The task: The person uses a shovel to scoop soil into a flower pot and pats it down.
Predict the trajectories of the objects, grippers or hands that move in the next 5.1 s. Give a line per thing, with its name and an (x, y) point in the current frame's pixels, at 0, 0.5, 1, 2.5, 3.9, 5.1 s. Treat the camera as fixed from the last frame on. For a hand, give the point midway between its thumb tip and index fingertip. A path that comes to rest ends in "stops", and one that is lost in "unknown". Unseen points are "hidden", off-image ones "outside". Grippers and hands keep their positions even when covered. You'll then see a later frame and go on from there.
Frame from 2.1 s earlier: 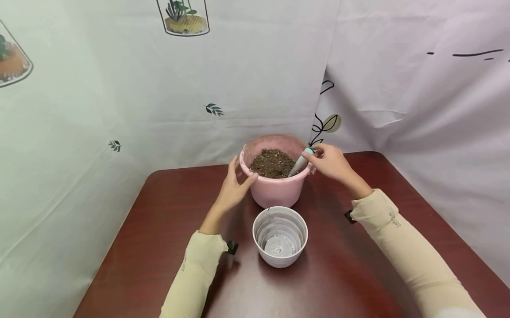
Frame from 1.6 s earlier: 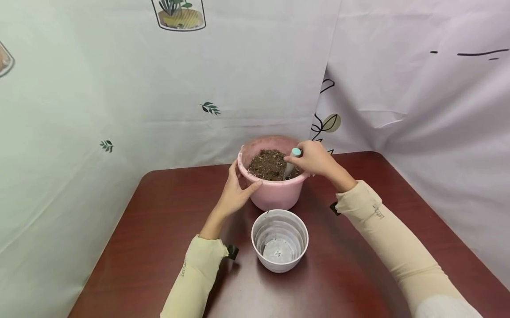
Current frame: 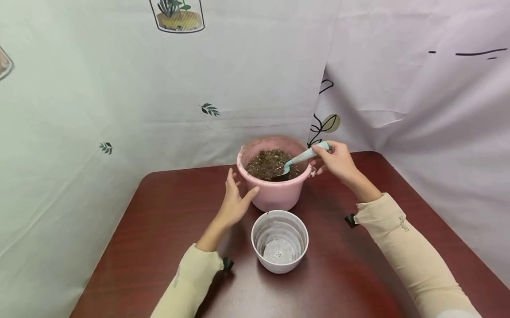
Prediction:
light blue garden shovel: (296, 160) (297, 161) (300, 163) (318, 190) (303, 209) (299, 146)
white plastic flower pot: (280, 241) (280, 241) (282, 233) (284, 225) stops
left hand: (241, 178) (262, 238) (265, 232) (268, 227) (268, 226) (244, 174)
right hand: (310, 148) (314, 149) (316, 150) (343, 174) (318, 210) (315, 132)

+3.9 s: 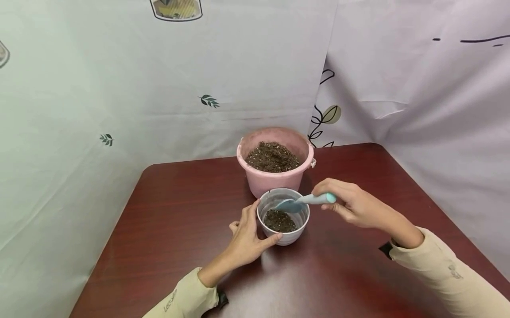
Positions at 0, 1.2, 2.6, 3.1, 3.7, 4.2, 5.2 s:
light blue garden shovel: (303, 201) (299, 138) (283, 156) (283, 157) (283, 154) (285, 154) (297, 150)
left hand: (268, 218) (244, 166) (245, 169) (245, 168) (242, 166) stops
right hand: (317, 202) (315, 124) (284, 141) (284, 141) (287, 139) (292, 137) (312, 132)

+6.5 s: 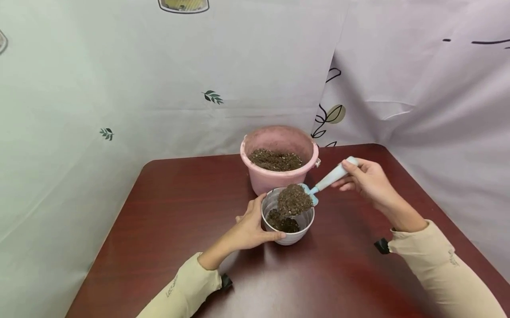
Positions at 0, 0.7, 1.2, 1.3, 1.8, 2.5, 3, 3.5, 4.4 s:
light blue garden shovel: (318, 187) (310, 190) (308, 189) (306, 190) (312, 189) (323, 147) (296, 129) (278, 136) (283, 150)
left hand: (272, 214) (273, 214) (273, 214) (274, 214) (273, 215) (250, 171) (251, 161) stops
right hand: (337, 165) (324, 172) (324, 176) (323, 177) (335, 166) (346, 124) (302, 119) (278, 127) (282, 135)

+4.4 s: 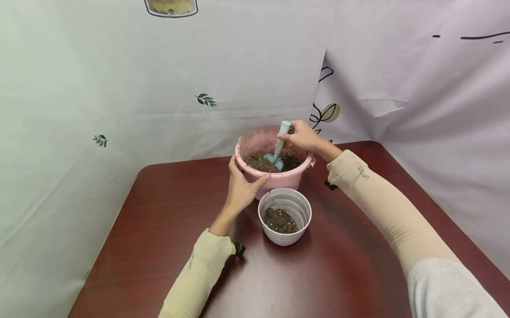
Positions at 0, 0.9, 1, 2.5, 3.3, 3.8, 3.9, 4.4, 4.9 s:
light blue garden shovel: (278, 150) (285, 151) (286, 150) (295, 143) (310, 150) (317, 178) (316, 184) (310, 185) (309, 185)
left hand: (248, 163) (248, 164) (248, 164) (247, 165) (271, 214) stops
right hand: (276, 136) (289, 134) (291, 133) (309, 124) (327, 129) (335, 159) (333, 165) (325, 168) (323, 168)

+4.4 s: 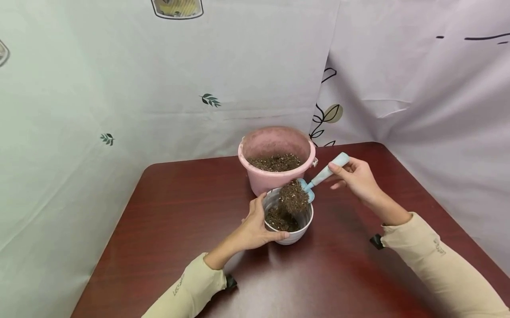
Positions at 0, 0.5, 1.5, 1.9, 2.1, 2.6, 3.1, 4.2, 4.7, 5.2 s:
light blue garden shovel: (312, 184) (311, 184) (308, 188) (311, 173) (313, 158) (298, 139) (279, 143) (274, 143) (273, 150) (275, 149)
left hand: (274, 213) (274, 213) (275, 214) (274, 213) (268, 208) (246, 170) (249, 170) (249, 165) stops
right hand: (328, 167) (326, 167) (322, 178) (330, 154) (336, 136) (320, 122) (296, 127) (276, 133) (273, 140) (274, 139)

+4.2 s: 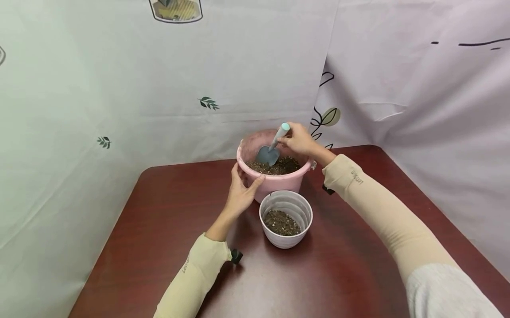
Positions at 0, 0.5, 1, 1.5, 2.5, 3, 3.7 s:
light blue garden shovel: (273, 146) (271, 152) (274, 152) (275, 154) (277, 156) (279, 154) (290, 148)
right hand: (275, 136) (271, 143) (273, 141) (277, 142) (278, 143) (282, 139) (300, 132)

